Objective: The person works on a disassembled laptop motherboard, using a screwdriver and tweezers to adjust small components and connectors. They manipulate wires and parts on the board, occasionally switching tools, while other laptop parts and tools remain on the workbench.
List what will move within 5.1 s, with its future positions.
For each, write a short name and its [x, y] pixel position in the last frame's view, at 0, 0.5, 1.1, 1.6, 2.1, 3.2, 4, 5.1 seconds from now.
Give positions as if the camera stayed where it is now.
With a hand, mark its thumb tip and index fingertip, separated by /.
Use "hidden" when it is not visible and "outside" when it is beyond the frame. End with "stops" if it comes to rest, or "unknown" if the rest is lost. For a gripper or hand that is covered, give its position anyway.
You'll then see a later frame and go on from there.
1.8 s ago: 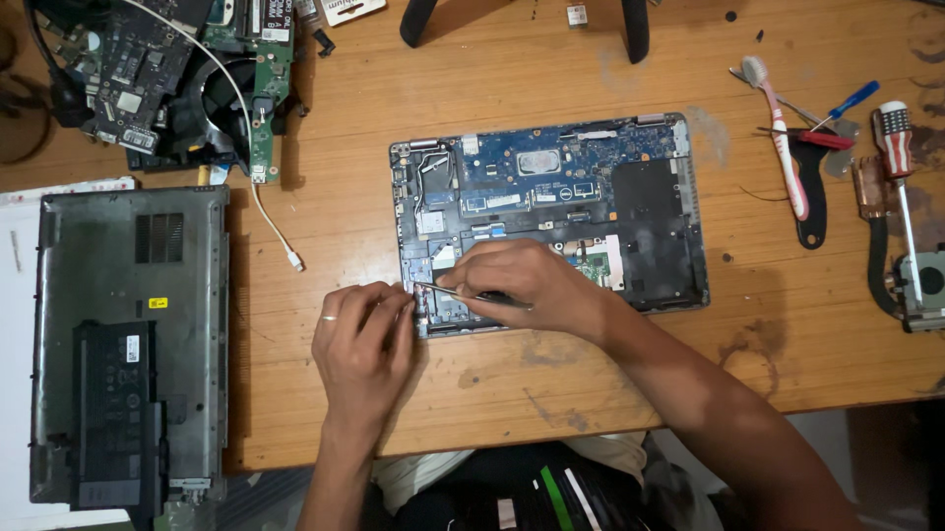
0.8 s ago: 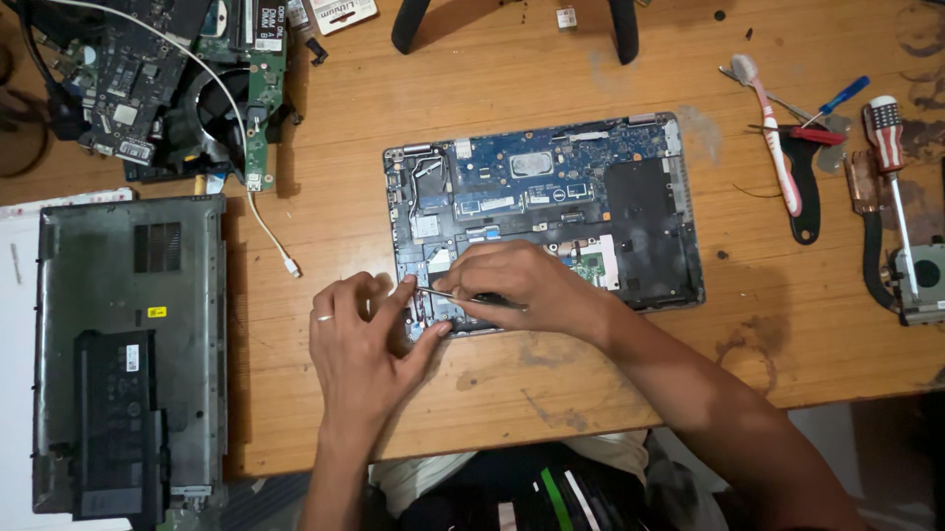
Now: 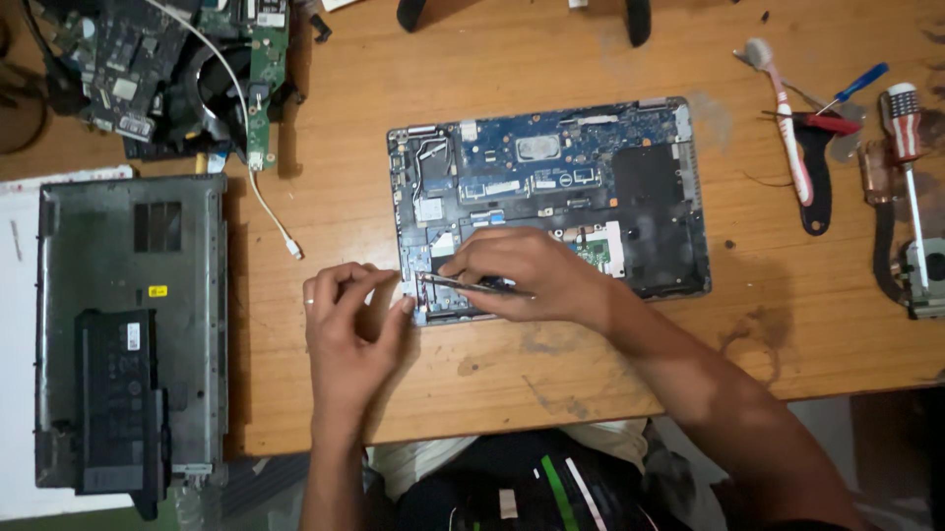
metal tweezers: [475, 286] [471, 284] [460, 264] [457, 296] [459, 304] [458, 308] [458, 302] [460, 299]
left hand: [409, 305]/[391, 276] [401, 313]/[389, 278] [405, 310]/[394, 282] [403, 308]/[393, 283] [405, 307]/[393, 282] [405, 307]/[393, 281] [403, 308]/[393, 292] [416, 328]/[414, 315]
right hand: [467, 297]/[459, 277] [466, 297]/[475, 278] [473, 281]/[455, 268] [458, 300]/[460, 291] stops

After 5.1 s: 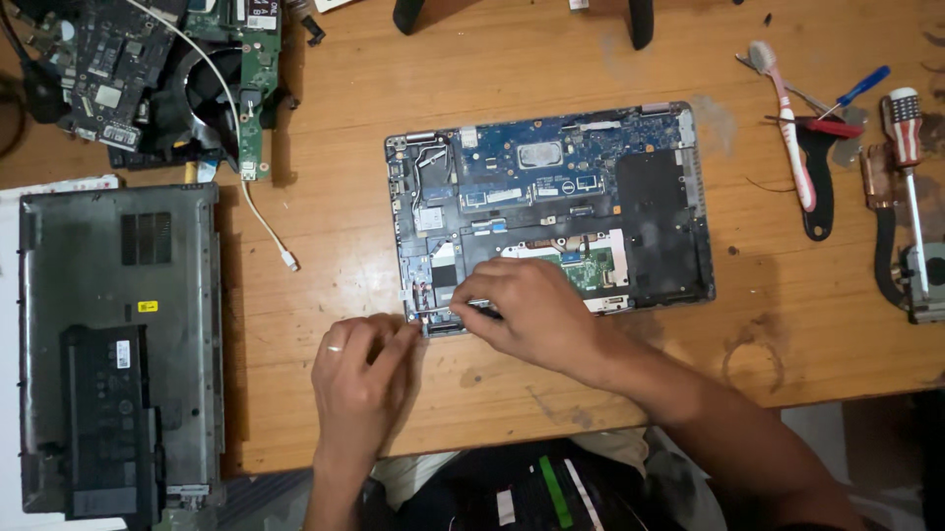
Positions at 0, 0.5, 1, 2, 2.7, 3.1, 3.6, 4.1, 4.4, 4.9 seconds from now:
metal tweezers: [461, 307] [460, 307] [460, 306] [455, 311] [445, 312] [444, 312] [441, 313] [444, 313] [442, 312] [452, 308]
left hand: [416, 336]/[414, 324] [410, 339]/[412, 321] [397, 334]/[399, 320] [413, 308]/[404, 290] [418, 313]/[411, 287] [419, 312]/[411, 287] [419, 312]/[411, 289] [420, 314]/[410, 288] [419, 312]/[411, 290] [406, 320]/[416, 305]
right hand: [459, 312]/[462, 305] [458, 311]/[462, 304] [459, 311]/[463, 304] [461, 320]/[460, 311] [457, 324]/[460, 312] [458, 328]/[457, 316] [475, 338]/[458, 321] [468, 332]/[460, 316] [464, 327]/[459, 314] [469, 317]/[471, 303]

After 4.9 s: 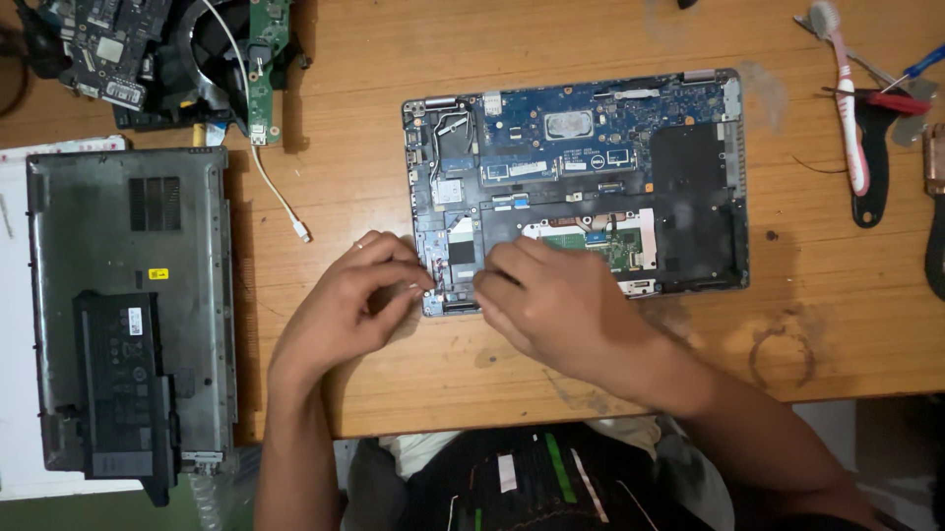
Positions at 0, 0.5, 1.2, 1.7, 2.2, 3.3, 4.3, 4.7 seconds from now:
metal tweezers: [467, 292] [487, 278] [646, 185] [941, 137] outside [938, 229] [944, 242] outside
cooling fan with copper heatsink: [935, 242] [935, 242] [935, 242] [935, 242] [935, 242] outside outside outside
left hand: [417, 302]/[428, 286] [427, 310]/[427, 289] [429, 306]/[423, 290] [434, 303]/[390, 290] [433, 298]/[397, 289] [383, 130]/[354, 156] [413, 142]/[374, 165] [415, 143]/[380, 166]
right hand: [484, 303]/[487, 288] [496, 287]/[502, 273] [645, 177]/[642, 173] outside outside outside outside outside

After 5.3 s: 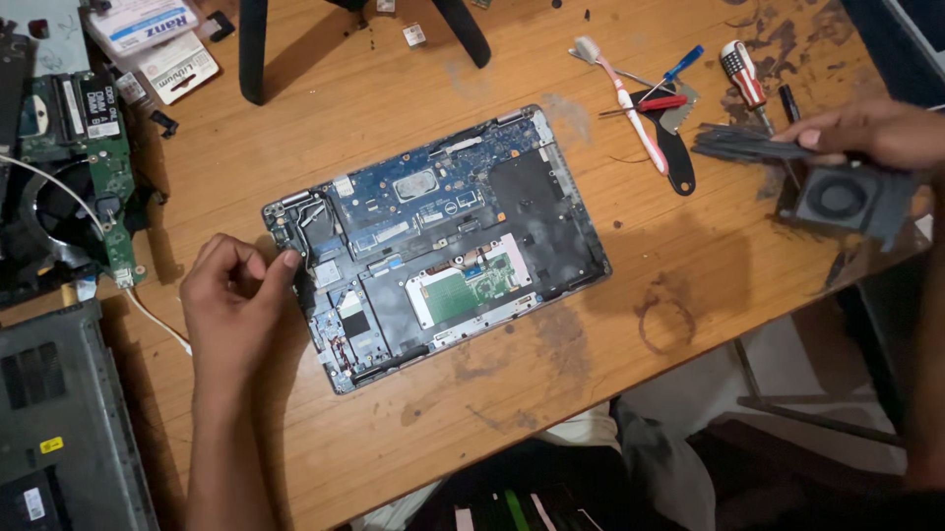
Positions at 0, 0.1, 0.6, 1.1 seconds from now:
cooling fan with copper heatsink: [824, 180] [824, 191] [814, 178] [675, 192]
left hand: [293, 257]/[258, 281] [295, 257]/[260, 281] [305, 261]/[271, 286] [323, 248]/[306, 250]
right hand: [790, 143]/[774, 156] [786, 152]/[766, 168] [808, 143]/[811, 168] [661, 153]/[652, 162]

